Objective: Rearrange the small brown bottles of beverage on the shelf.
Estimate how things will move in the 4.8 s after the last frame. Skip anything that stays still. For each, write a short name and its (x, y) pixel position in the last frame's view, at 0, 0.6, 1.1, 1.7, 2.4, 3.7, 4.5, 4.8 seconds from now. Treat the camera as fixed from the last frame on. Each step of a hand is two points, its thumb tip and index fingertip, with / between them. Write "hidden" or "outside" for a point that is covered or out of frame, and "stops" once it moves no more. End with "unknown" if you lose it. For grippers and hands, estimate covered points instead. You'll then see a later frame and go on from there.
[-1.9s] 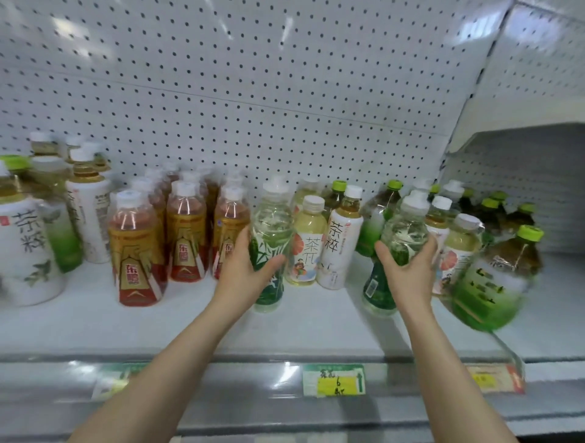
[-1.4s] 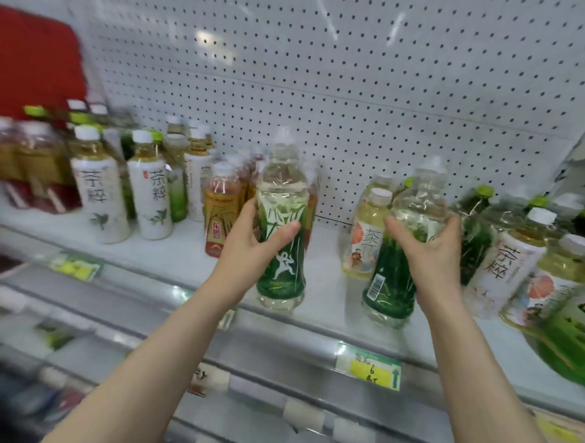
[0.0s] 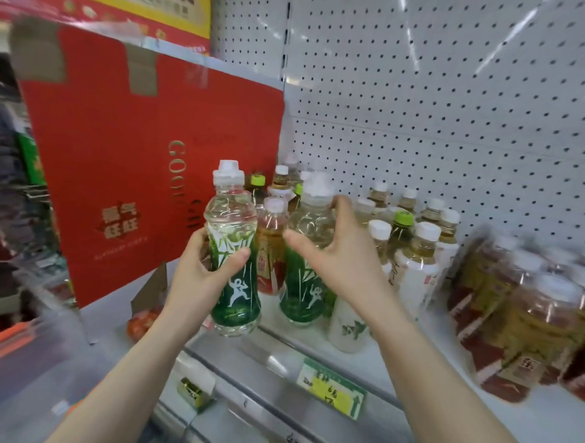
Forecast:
small green sports drink bottle: (233, 251) (245, 254) (261, 263) (245, 233) (228, 228) stops
small brown energy drink bottle: (236, 225) (236, 225) (236, 225) (184, 219) (186, 247) (252, 309) (533, 397) (571, 402)
small brown energy drink bottle: (271, 247) (271, 247) (271, 247) (267, 248) (263, 250) (358, 374) outside outside
left hand: (248, 252)/(231, 226) (247, 260)/(236, 229) (243, 259)/(245, 221) (188, 221)/(167, 188) (191, 240)/(183, 214) (247, 298)/(266, 268) (559, 401)/(497, 325) (584, 401)/(538, 334)
right hand: (282, 233)/(317, 201) (277, 236)/(318, 214) (246, 200)/(268, 207) (222, 175)/(247, 174) (245, 196)/(258, 203) (358, 346)/(396, 304) outside outside

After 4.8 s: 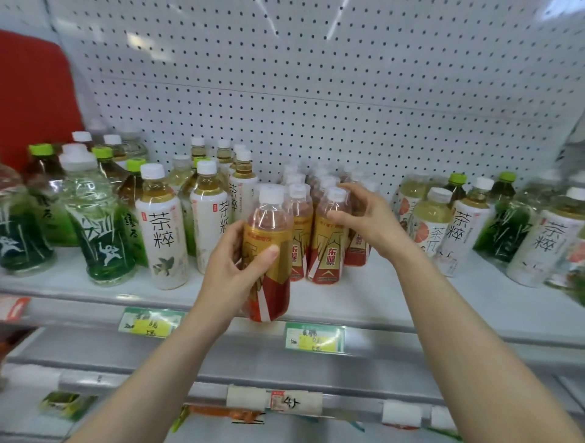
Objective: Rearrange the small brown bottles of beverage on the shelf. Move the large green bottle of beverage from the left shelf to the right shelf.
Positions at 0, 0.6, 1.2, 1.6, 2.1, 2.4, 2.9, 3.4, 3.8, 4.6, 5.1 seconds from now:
small green sports drink bottle: (96, 221) (96, 221) (96, 221) (96, 221) (96, 221) (96, 221) (96, 221) (46, 209) (33, 205) outside (62, 199)
small brown energy drink bottle: (268, 254) (377, 249) (366, 242) (365, 241) (360, 239) stops
large green tea bottle: (110, 174) (110, 174) (110, 174) (110, 174) (110, 174) (110, 174) (110, 174) (118, 194) (106, 144) (26, 210) outside
left hand: (277, 251)/(262, 220) (317, 222)/(299, 184) (308, 235)/(293, 184) (307, 234)/(291, 182) (204, 230)/(203, 195) (85, 217)/(72, 182) (58, 180)/(81, 166) (58, 208)/(32, 164) (66, 208)/(9, 146) outside/(14, 190) outside
right hand: (327, 216)/(338, 187) (377, 211)/(391, 197) (356, 209)/(376, 185) (358, 212)/(376, 187) (333, 177)/(343, 160) (218, 176)/(222, 158) (95, 134)/(109, 130) (90, 162)/(103, 156) (94, 80)/(115, 98) (26, 84)/(32, 110) (51, 160)/(84, 136)

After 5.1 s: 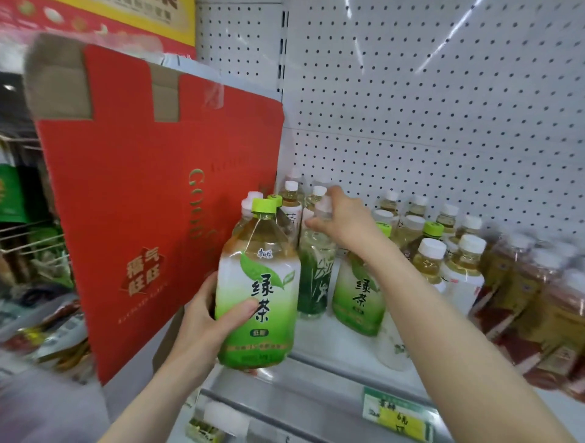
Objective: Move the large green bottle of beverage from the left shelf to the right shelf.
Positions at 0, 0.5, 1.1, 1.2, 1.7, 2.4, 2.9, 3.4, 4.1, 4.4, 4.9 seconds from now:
small green sports drink bottle: (316, 260) (335, 235) (335, 235) (335, 235) (335, 235) (335, 235) hidden hidden hidden hidden hidden
large green tea bottle: (258, 288) (254, 282) (251, 284) (254, 286) (249, 288) (386, 362) outside outside outside outside outside
large green tea bottle: (282, 219) (282, 219) (287, 247) (294, 253) (315, 293) (584, 439) outside hidden outside outside hidden
left hand: (254, 310)/(244, 273) (254, 302)/(240, 269) (252, 305)/(236, 272) (254, 309)/(237, 273) (239, 300)/(238, 280) (384, 386)/(379, 364) outside outside outside outside unknown
right hand: (303, 219)/(324, 194) (283, 221)/(290, 192) (291, 256)/(309, 224) (295, 266)/(315, 230) (305, 297)/(337, 253) (570, 417)/outside outside unknown

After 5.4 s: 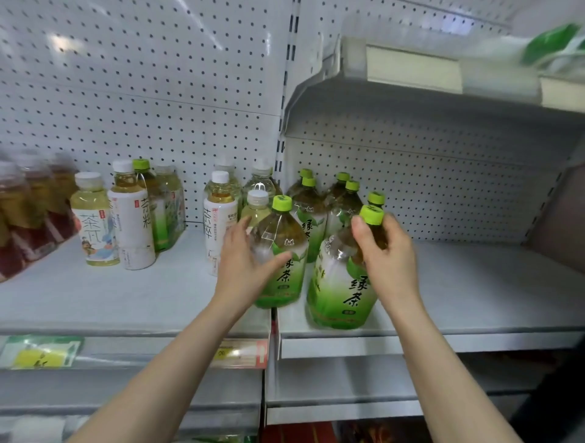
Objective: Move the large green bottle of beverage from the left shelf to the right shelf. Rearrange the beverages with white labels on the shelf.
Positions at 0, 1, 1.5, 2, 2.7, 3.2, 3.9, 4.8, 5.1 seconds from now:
large green tea bottle: (346, 271) (284, 260) (304, 260) (305, 256) (305, 256) (305, 256) (258, 231) (258, 213) (258, 213)
large green tea bottle: (279, 253) (296, 217) stops
small yellow fruit tea bottle: (255, 215) (255, 215) (261, 240) (166, 251) (145, 249) (139, 262) hidden (136, 253) (87, 257)
small green sports drink bottle: (261, 183) (261, 183) (261, 183) (251, 212) (198, 241) (186, 241) (186, 241) (189, 240) (182, 241)
left hand: (293, 251)/(254, 215) (290, 258)/(277, 218) (272, 228)/(261, 204) (170, 224)/(157, 202) (153, 216)/(139, 196) (176, 216)/(160, 188) (188, 240)/(170, 202) (153, 251)/(127, 223) (103, 253)/(75, 221)
right hand: (358, 216)/(357, 224) (279, 217)/(284, 219) (305, 220)/(317, 209) (243, 171)/(277, 160) (185, 203)/(208, 194) (286, 190)/(320, 173) (259, 186)/(276, 184) (161, 226)/(204, 193) (165, 221)/(207, 180)

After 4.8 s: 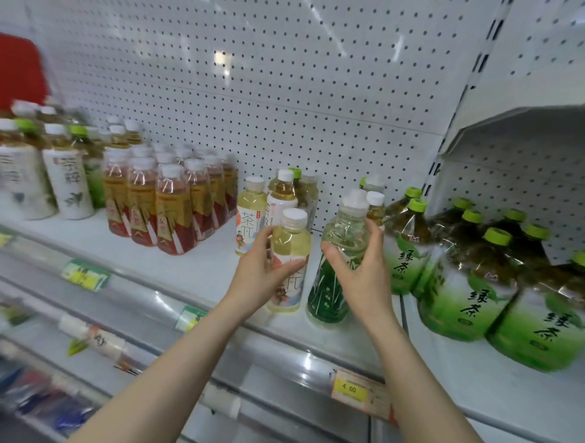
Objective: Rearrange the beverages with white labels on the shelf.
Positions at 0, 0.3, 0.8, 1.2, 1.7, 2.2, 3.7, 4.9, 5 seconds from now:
small yellow fruit tea bottle: (288, 261) (250, 255) (216, 233) (212, 229) (209, 229) (218, 230) (228, 228) (259, 183) (248, 187)
small green sports drink bottle: (338, 260) (335, 262) (332, 249) stops
white-label tea bottle: (281, 201) (281, 201) (276, 220) (236, 240) (231, 241) stops
large green tea bottle: (298, 192) (298, 192) (298, 192) (298, 192) (291, 206) (281, 244) (282, 254) stops
small yellow fruit tea bottle: (250, 216) (250, 216) (250, 216) (250, 216) (250, 216) (250, 216) (286, 207) (280, 196) (280, 196)
left hand: (303, 263)/(285, 231) (263, 255)/(246, 221) (223, 233)/(217, 203) (219, 231)/(214, 201) (216, 231)/(208, 198) (220, 231)/(219, 200) (296, 178)/(301, 171) (266, 180)/(262, 155) (242, 167)/(249, 159)
right hand: (321, 244)/(361, 215) (327, 240)/(377, 205) (264, 199)/(292, 188) (217, 218)/(244, 200) (270, 210)/(302, 185) (260, 237)/(300, 222) (351, 202)/(355, 197) (374, 152)/(353, 174) (365, 167)/(359, 170)

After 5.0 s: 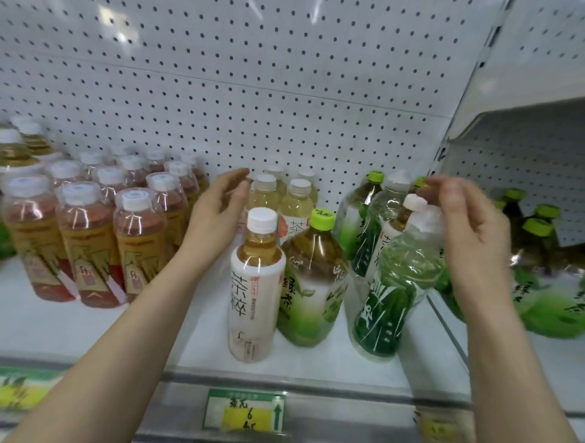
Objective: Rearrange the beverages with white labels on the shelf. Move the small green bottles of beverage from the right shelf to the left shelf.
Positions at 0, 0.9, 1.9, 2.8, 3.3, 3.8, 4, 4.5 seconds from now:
small green sports drink bottle: (398, 283) (416, 291) outside outside outside stops
white-label tea bottle: (255, 286) (232, 284) outside outside outside outside outside outside
left hand: (247, 183)/(248, 168) (247, 276)/(217, 236) outside outside outside outside outside outside
right hand: (453, 180)/(426, 179) (401, 271)/(416, 229) outside outside outside outside outside outside

